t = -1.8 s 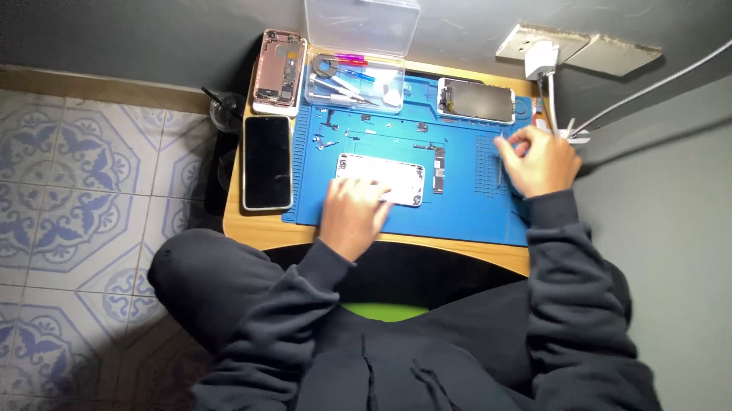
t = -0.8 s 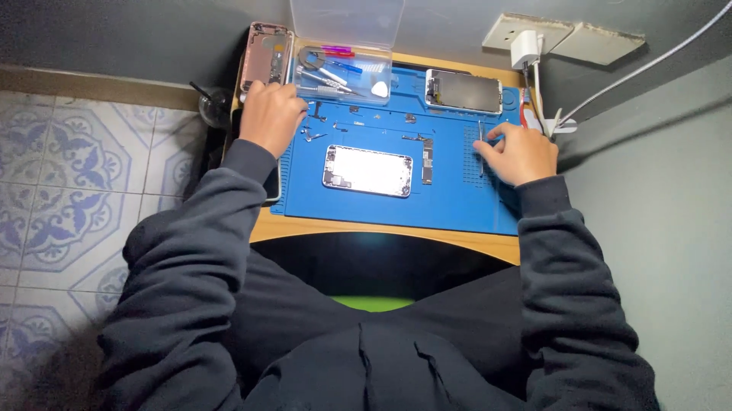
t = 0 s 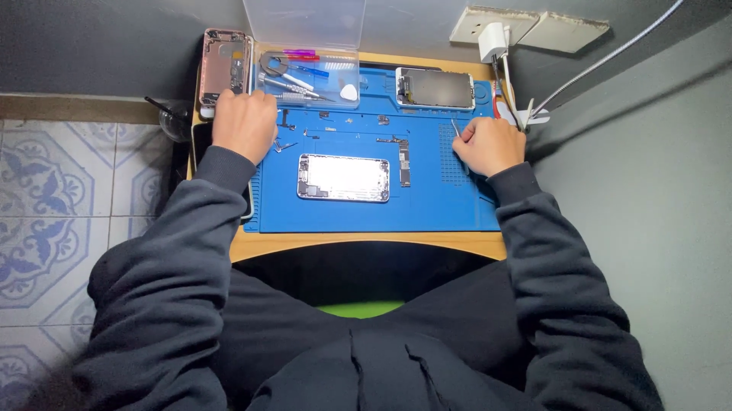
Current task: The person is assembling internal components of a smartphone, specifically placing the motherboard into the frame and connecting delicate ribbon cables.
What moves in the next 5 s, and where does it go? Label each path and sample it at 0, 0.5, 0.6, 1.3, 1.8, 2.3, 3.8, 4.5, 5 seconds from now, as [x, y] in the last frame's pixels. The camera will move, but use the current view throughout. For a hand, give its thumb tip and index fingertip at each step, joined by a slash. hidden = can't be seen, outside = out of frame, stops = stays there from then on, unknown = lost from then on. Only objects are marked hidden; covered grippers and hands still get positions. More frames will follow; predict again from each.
metal tweezers: [461, 138] [444, 132] [425, 138] [394, 174] [404, 172] [397, 181] [378, 198] [400, 169] [469, 144]
left hand: [262, 112]/[262, 120] [335, 155]/[340, 161] [349, 168]/[355, 177] [373, 178]/[370, 177] [376, 180]/[376, 180] [374, 183]/[375, 181] [350, 201]/[360, 171] [356, 200]/[359, 169] [289, 151]/[283, 148]
right hand: [459, 140]/[465, 145] [444, 135]/[441, 139] [430, 143]/[428, 143] [379, 178]/[377, 172] [382, 179]/[381, 175] [385, 184]/[380, 177] [379, 200]/[374, 197] [388, 173]/[384, 159] [470, 142]/[472, 139]

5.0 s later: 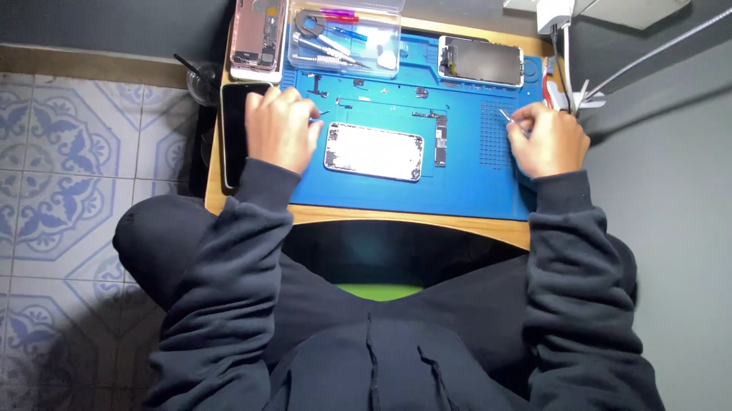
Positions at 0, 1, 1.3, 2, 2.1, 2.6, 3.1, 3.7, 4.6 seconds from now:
metal tweezers: [516, 127] [508, 138] stops
black ribbon flex cable: [316, 86] [316, 86] [308, 83] [402, 159] [403, 153] [411, 155] stops
left hand: [319, 123]/[313, 119] [306, 99]/[302, 101] [305, 100]/[300, 103] [387, 162]/[386, 165] [389, 167]/[388, 168] [396, 174]/[394, 170] [397, 178]/[396, 175] [398, 178]/[401, 168] [397, 178]/[402, 168]
right hand: [514, 125]/[517, 123] [505, 138]/[513, 133] [506, 138]/[513, 133] [506, 136]/[515, 134] [506, 136]/[516, 134] [501, 133]/[517, 132] [442, 154]/[438, 151] [424, 170]/[421, 163] [426, 175]/[424, 174]

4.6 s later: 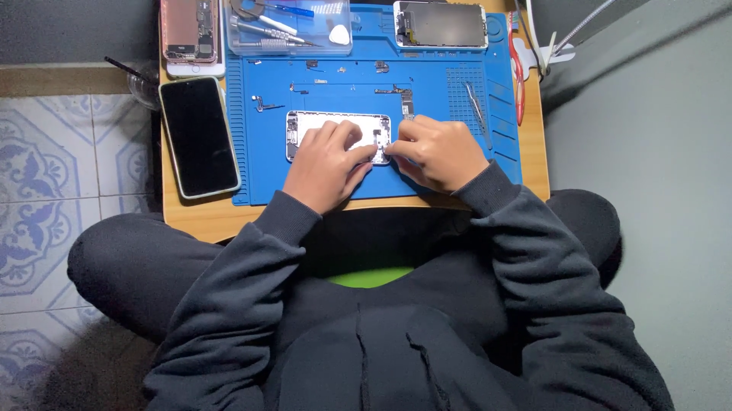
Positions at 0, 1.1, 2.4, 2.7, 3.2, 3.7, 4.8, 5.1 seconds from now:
left hand: [367, 163]/[371, 151] [368, 162]/[373, 152] [362, 163]/[367, 155] [357, 164]/[359, 160] [356, 165]/[359, 162] [357, 164]/[354, 131] [362, 162]/[357, 163] [357, 159]/[353, 154]
right hand: [396, 156]/[393, 154] [394, 152]/[396, 149] [395, 153]/[399, 157] [388, 164]/[389, 161] [381, 167]/[380, 164] [381, 167]/[373, 163] [391, 173]/[379, 172] [394, 137]/[397, 121]

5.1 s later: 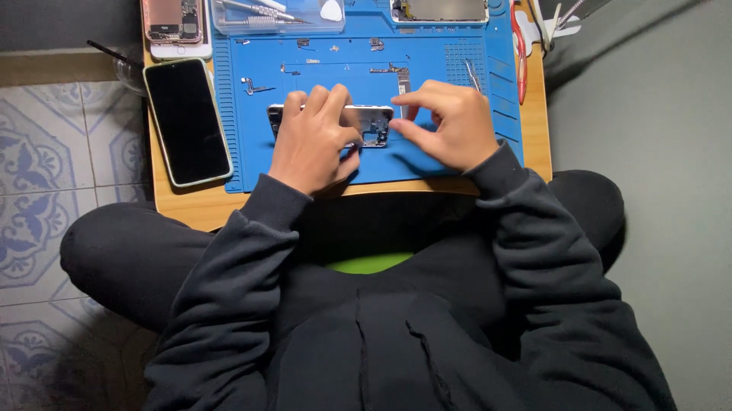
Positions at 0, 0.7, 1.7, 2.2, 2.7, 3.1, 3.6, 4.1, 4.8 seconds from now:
silver phone rear housing: [332, 126] [322, 109] stops
metal tweezers: [475, 79] [475, 79] [475, 79] [475, 79] [475, 79] [475, 79] [477, 81] [479, 83] [493, 72]
black ribbon flex cable: [374, 129] [364, 110] stops
left hand: [353, 145]/[348, 140] [348, 128]/[343, 129] [346, 119]/[339, 134] [344, 110]/[338, 135] [345, 113]/[339, 133] [351, 111]/[344, 128] [352, 116]/[348, 128] [348, 113]/[346, 129] [346, 118]/[346, 124]
right hand: [389, 120]/[392, 104] [367, 144]/[370, 140] [367, 145]/[360, 131] [369, 144]/[367, 132] [368, 144]/[365, 128] [368, 144]/[365, 128] [424, 99]/[415, 98] [477, 86]/[488, 87] [490, 79]/[479, 69]

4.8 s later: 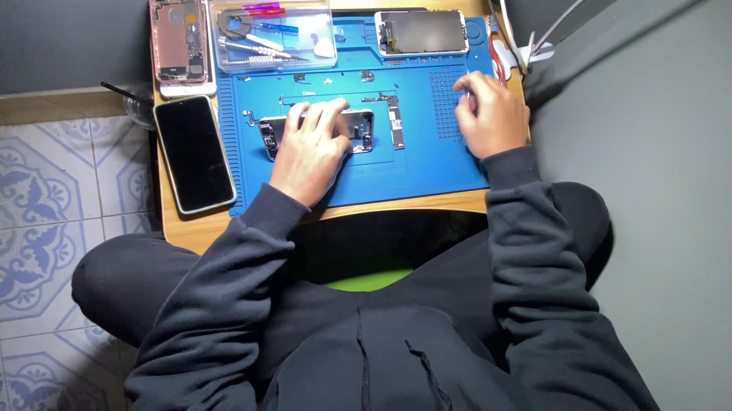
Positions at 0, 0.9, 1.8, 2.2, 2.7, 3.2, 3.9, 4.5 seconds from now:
metal tweezers: [472, 95] [482, 74] [474, 75] [473, 76] [449, 96] [449, 93] [437, 99] [448, 98]
right hand: [471, 101]/[460, 92] [463, 67]/[460, 74] [457, 69]/[454, 79] [457, 70]/[454, 79] [432, 90]/[429, 100] [434, 87]/[433, 88] [421, 92]/[421, 93] [432, 93]/[431, 97]

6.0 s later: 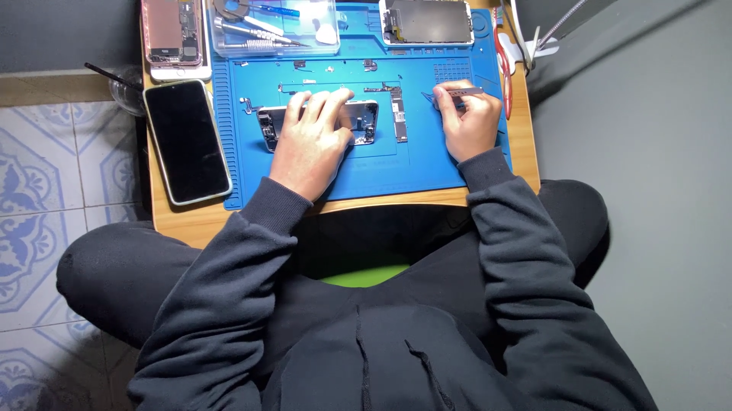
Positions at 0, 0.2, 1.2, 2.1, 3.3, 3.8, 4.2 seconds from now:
metal tweezers: [456, 92] [457, 93] [385, 149] [383, 149] [384, 148] [415, 128] [483, 72]
right hand: [442, 87]/[437, 94] [443, 86]/[437, 94] [367, 150]/[368, 144] [365, 150]/[367, 144] [366, 149]/[368, 145] [409, 128]/[400, 124] [484, 72]/[485, 51]

